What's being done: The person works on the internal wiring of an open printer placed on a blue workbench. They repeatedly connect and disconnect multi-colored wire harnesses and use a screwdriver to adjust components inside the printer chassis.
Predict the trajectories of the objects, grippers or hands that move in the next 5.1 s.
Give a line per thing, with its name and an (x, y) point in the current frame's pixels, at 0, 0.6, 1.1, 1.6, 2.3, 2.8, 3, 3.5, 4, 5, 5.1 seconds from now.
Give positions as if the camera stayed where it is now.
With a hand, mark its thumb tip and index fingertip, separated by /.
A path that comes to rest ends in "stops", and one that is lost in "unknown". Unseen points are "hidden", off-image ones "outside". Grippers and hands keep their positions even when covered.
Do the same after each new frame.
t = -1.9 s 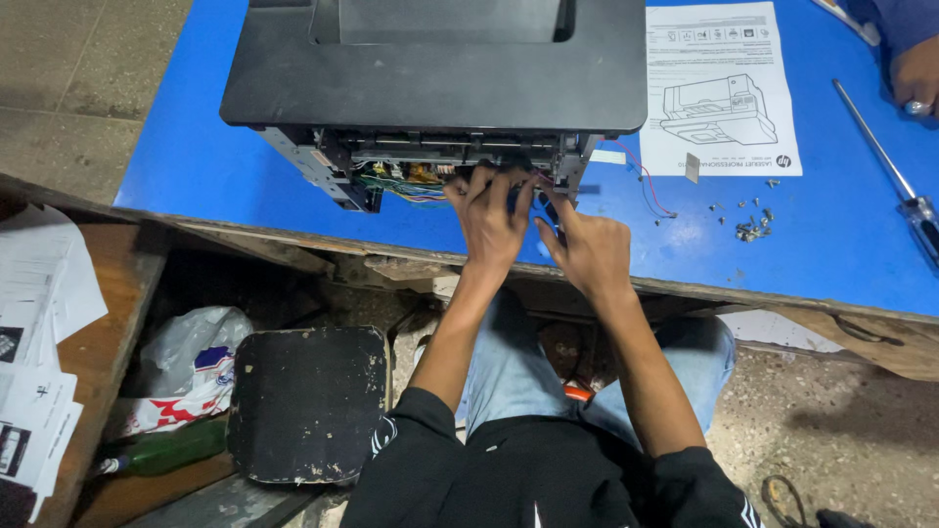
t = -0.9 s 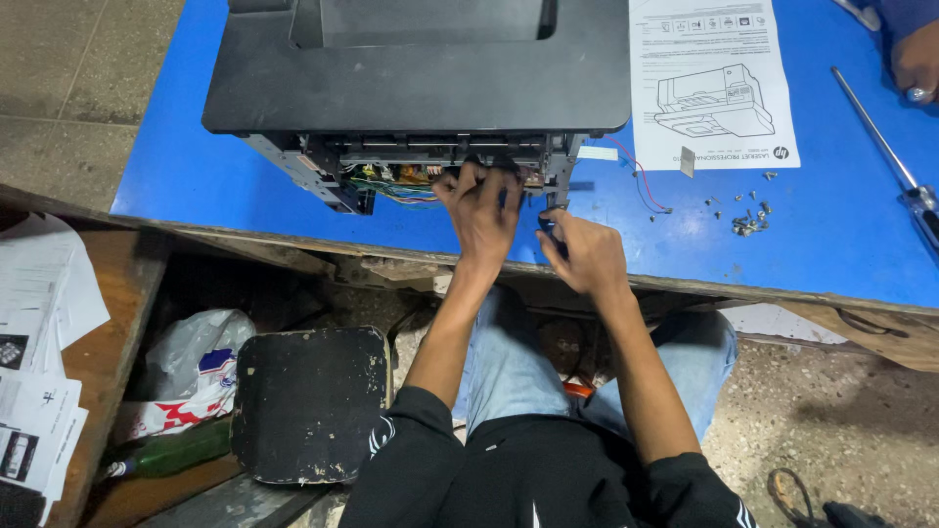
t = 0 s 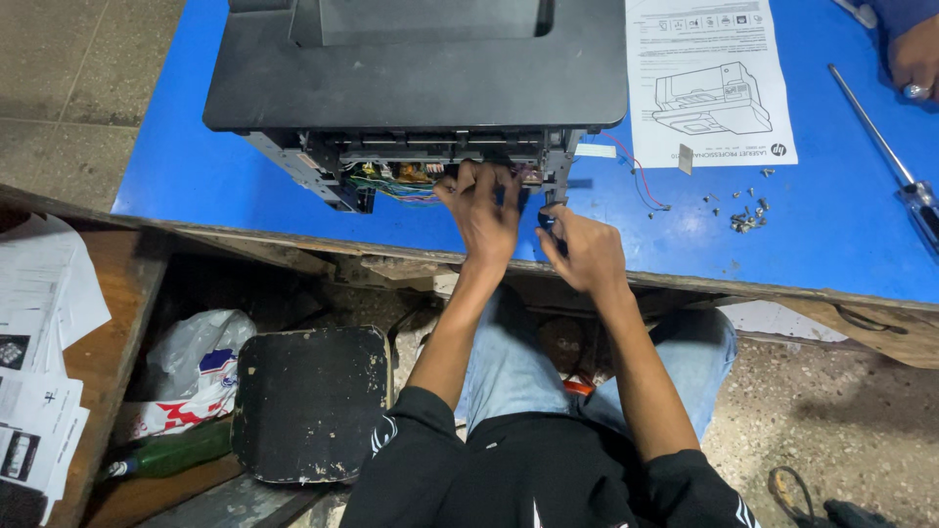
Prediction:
purple and red wire harness: (521, 172) (521, 170) (518, 168) (521, 168) (526, 169) (528, 170) (525, 170) (502, 178) stops
left hand: (517, 179)/(509, 182) (518, 185)/(514, 192) (517, 184)/(515, 190) (520, 190)/(520, 193) (516, 186)/(517, 193) (520, 189)/(516, 193) (517, 186)/(515, 192) (495, 192)/(492, 201) (487, 184)/(488, 192) (508, 232)/(496, 221) (517, 231)/(504, 207)

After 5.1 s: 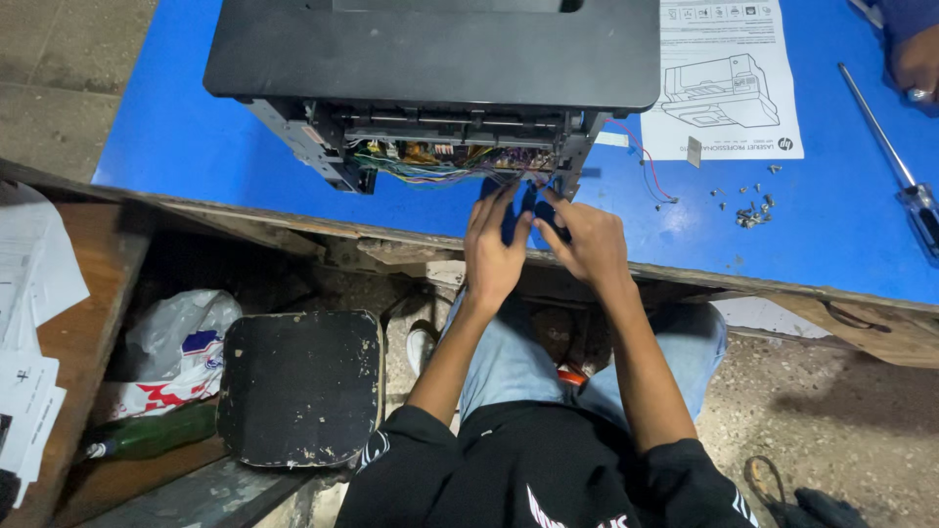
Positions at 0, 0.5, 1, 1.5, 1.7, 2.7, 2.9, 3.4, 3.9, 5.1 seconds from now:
small dark-handled screwdriver: (550, 217) (565, 229) (569, 229) (573, 229) (572, 226) (564, 208) (565, 209) stops
left hand: (525, 214)/(514, 189) (537, 206)/(527, 180) (554, 177)/(551, 167) (513, 189)/(523, 191) (514, 200)/(524, 197) (541, 191)/(536, 176) (547, 188)/(536, 176) (534, 152)/(541, 162) (542, 149)/(542, 155) (551, 169)/(548, 180)
right hand: (539, 226)/(545, 189) (545, 222)/(551, 215) (548, 220)/(553, 212) (551, 218)/(553, 209) (552, 219)/(555, 204) (552, 189)/(555, 184) (552, 191)/(556, 184) (555, 197)/(561, 185) (555, 197)/(558, 184) (553, 206)/(564, 192)

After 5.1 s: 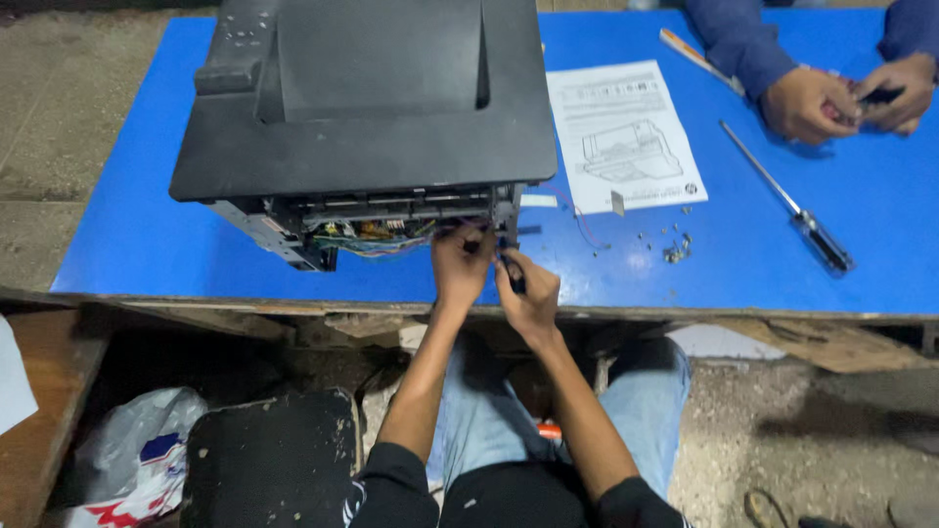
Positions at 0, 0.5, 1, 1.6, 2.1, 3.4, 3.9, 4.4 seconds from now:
right hand: (499, 264)/(506, 252) (490, 266)/(500, 242) (486, 268)/(499, 244) (487, 268)/(499, 256) (484, 272)/(499, 245) (482, 278)/(500, 260) (487, 267)/(501, 257) (484, 270)/(502, 256)

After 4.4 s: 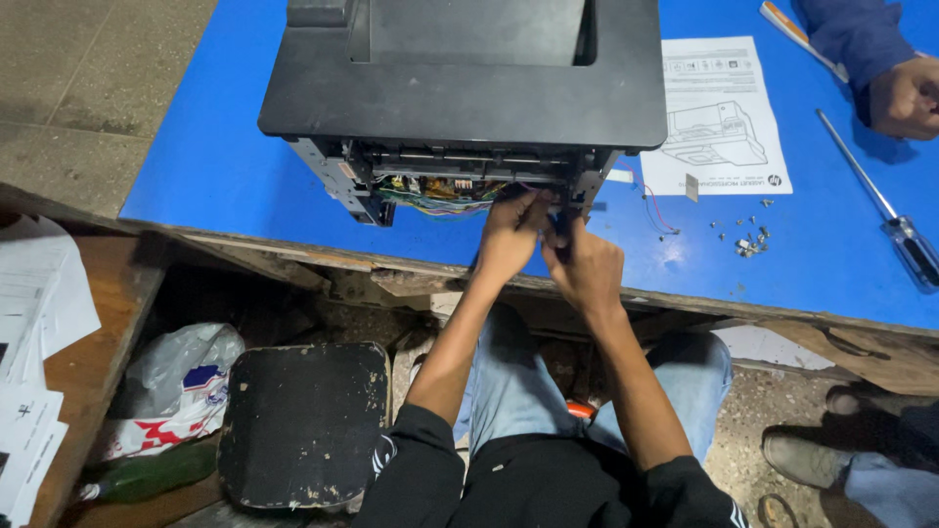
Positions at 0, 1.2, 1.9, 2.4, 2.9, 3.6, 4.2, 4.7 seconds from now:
small dark-handled screwdriver: (560, 235) (554, 238) (542, 240) (546, 239) (543, 243) (546, 243) (559, 246) (554, 241)
left hand: (548, 198)/(557, 209) (530, 217)/(515, 203) (525, 210)/(520, 204) (523, 201)/(518, 202) (526, 202)/(507, 207) (527, 200)/(520, 191) (533, 196)/(515, 201) (534, 199)/(520, 209)
right hand: (542, 239)/(564, 227) (544, 242)/(562, 232) (527, 243)/(547, 191) (528, 243)/(540, 202) (525, 251)/(539, 199) (531, 248)/(546, 192) (539, 243)/(563, 216) (542, 240)/(554, 192)

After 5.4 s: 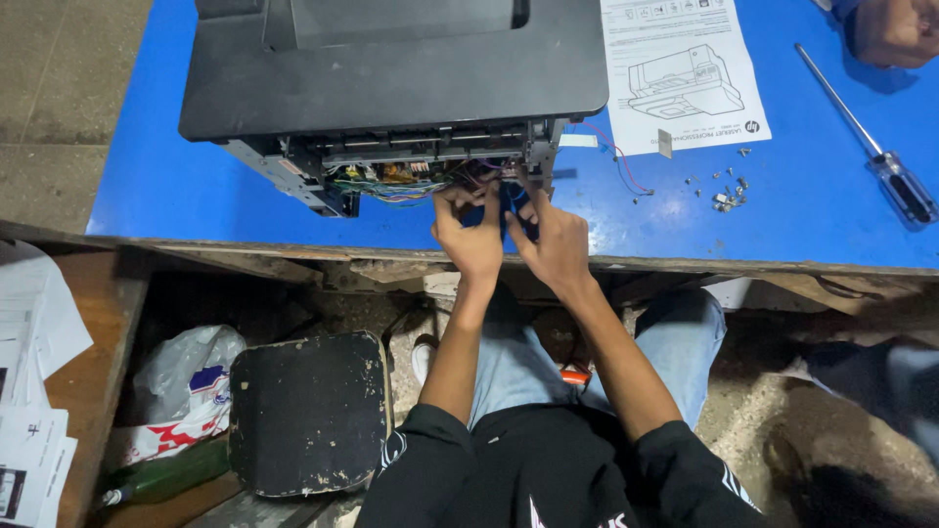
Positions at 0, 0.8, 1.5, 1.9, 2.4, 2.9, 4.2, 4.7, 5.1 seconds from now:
small dark-handled screwdriver: (525, 223) (536, 226) (535, 227) (537, 226) (539, 232) (547, 242) (558, 241) stops
purple and red wire harness: (486, 175) (493, 172) (503, 173) (504, 173) (504, 174) (503, 169) stops
left hand: (492, 186)/(471, 195) (513, 183)/(508, 176) (511, 180)/(505, 173) (514, 181)/(506, 174) (515, 179)/(506, 174) (515, 171)/(499, 194) (517, 165)/(501, 193) (509, 173)/(501, 185) (517, 167)/(499, 185)
right hand: (509, 216)/(521, 172) (516, 220)/(529, 208) (519, 229)/(527, 197) (519, 230)/(528, 206) (517, 236)/(522, 199) (524, 247)/(526, 208) stops

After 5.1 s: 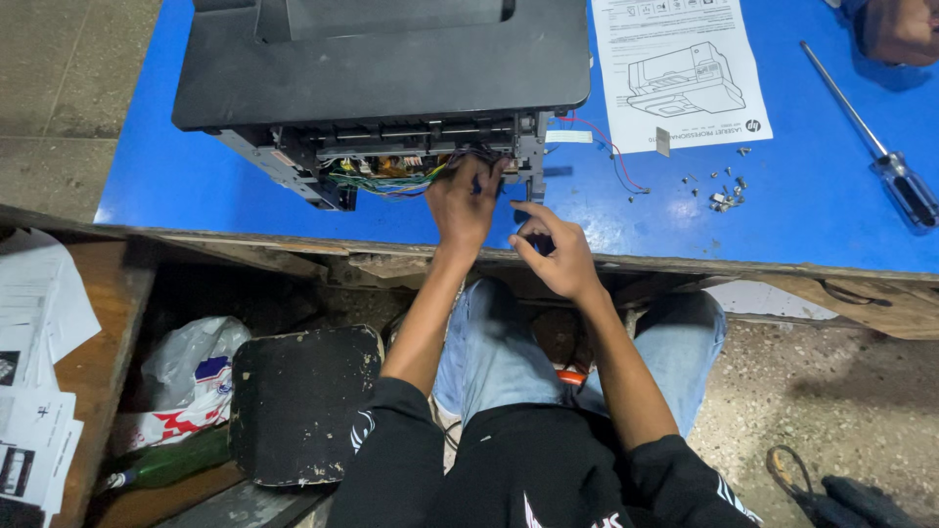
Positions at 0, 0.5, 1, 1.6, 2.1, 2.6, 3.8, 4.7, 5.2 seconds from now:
small dark-handled screwdriver: (538, 241) (539, 240) (538, 241) (510, 220) (512, 221) (507, 225) (510, 225) (527, 225) (532, 223)
purple and red wire harness: (484, 158) (482, 157) (479, 156) (458, 181) (457, 180) (457, 169) stops
left hand: (502, 162)/(482, 180) (500, 163)/(484, 179) (495, 167)/(480, 182) (463, 219)/(454, 208) (494, 217)/(471, 175) (463, 211)/(462, 198) (458, 212)/(446, 189) (500, 227)/(499, 198) (481, 189)/(444, 150)
right hand: (513, 241)/(514, 205) (515, 241)/(516, 204) (512, 239)/(515, 204) (488, 202)/(495, 198) (494, 215)/(506, 186) (488, 211)/(488, 199) (487, 206)/(486, 194) (510, 220)/(517, 202) (507, 210)/(511, 207)

